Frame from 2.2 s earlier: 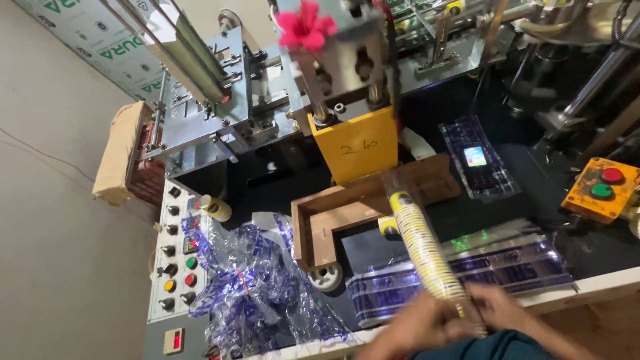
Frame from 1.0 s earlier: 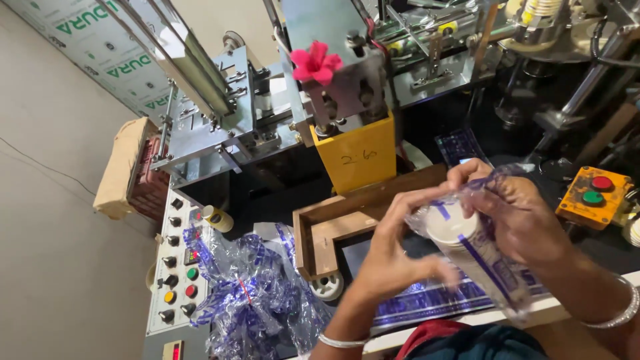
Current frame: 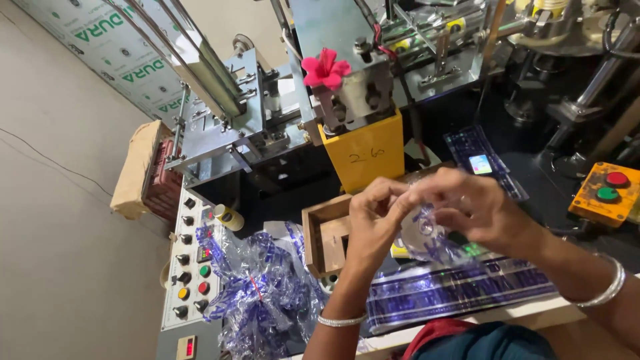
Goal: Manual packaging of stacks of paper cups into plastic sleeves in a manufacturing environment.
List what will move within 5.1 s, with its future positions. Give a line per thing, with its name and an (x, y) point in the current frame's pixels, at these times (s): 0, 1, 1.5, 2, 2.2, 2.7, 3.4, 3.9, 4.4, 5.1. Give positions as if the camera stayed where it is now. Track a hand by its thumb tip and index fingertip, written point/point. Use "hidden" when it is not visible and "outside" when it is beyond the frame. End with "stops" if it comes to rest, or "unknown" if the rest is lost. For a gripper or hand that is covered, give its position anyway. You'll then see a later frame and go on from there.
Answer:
stack of paper cups in a printed plastic sleeve: (430, 235) (428, 264) (434, 256) (448, 245) (435, 237) (443, 265) (448, 240) (478, 264) (450, 220) (414, 273)
left hand: (417, 198)/(418, 195) (435, 238)/(435, 232) (438, 229)/(442, 235) (427, 222)/(401, 215) (426, 231)/(408, 225) (428, 231)/(428, 216) (444, 252)/(446, 214) (460, 242)/(463, 232) (440, 233)/(433, 222) (389, 241)/(387, 236)
right hand: (432, 220)/(421, 203) (454, 202)/(446, 203) (432, 211)/(406, 181) (453, 241)/(443, 220) (454, 244)/(416, 190) (446, 230)/(450, 225) (460, 225)/(465, 217) (477, 218)/(475, 205) (450, 257)/(444, 185) (416, 235)/(408, 222)

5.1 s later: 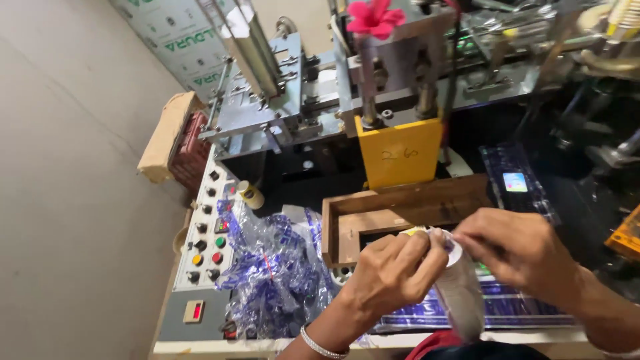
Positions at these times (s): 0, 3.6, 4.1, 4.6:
long stack of yellow paper cups: hidden outside (570, 117) (518, 206)
right hand: (461, 242)/(455, 228) outside unknown

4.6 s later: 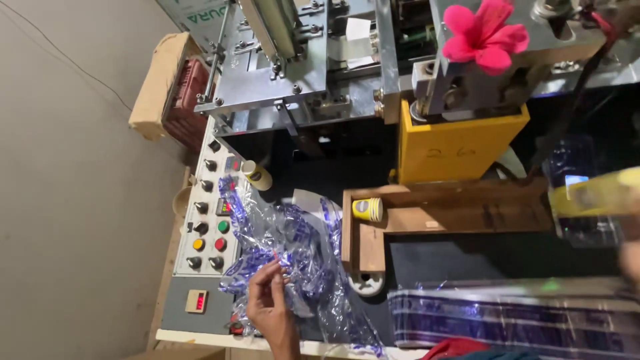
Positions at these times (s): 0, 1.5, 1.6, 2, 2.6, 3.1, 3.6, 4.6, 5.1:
crumpled bundle of plastic sleeves with a red tie: (280, 260) (260, 289) (263, 283) (539, 284) (623, 237) (637, 254) stops
single crinkled clear plastic sleeve: (348, 305) (341, 287) (354, 278) (430, 176) (484, 250) (494, 267) stops
long stack of yellow paper cups: (600, 193) (422, 211) stops
curved white paper cup blank: (315, 203) (315, 203) (315, 203) (315, 203) (315, 203) (315, 203) (315, 203) (321, 213) (349, 217)
curved white paper cup blank: (510, 163) (510, 163) (510, 163) (510, 163) (510, 163) (510, 163) (510, 163) (475, 223) (452, 261)
left hand: (279, 273)/(279, 264) (263, 304)/(228, 297) (269, 305)/(233, 293) (489, 293)/(453, 253) (517, 257)/(507, 238) (542, 304)/(521, 265) (296, 261)/(297, 256) (319, 212)/(291, 203) (320, 208)/(320, 204)
right hand: (587, 228)/(605, 220) (362, 301)/(335, 279) (376, 292)/(356, 271) (583, 328)/(584, 259) outside (569, 169)/(560, 164) (488, 175)/(493, 168) unknown

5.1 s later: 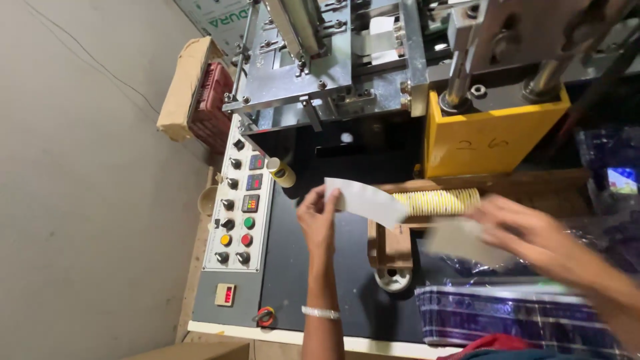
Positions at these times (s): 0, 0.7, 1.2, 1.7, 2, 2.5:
curved white paper cup blank: (366, 200) (488, 256) (629, 163) (533, 151) (541, 144) hidden
curved white paper cup blank: (468, 242) (491, 263) (635, 167) (535, 153) (543, 146) hidden
left hand: (337, 191)/(337, 187) (492, 219)/(478, 195) (519, 227)/(514, 210) (424, 255)/(426, 243) (441, 258)/(442, 246) (382, 323)/(376, 308)
right hand: (488, 241)/(473, 230) (490, 257)/(484, 245) (625, 159)/(632, 150) (540, 137)/(542, 119) (611, 155)/(609, 147) (396, 313)/(392, 306)

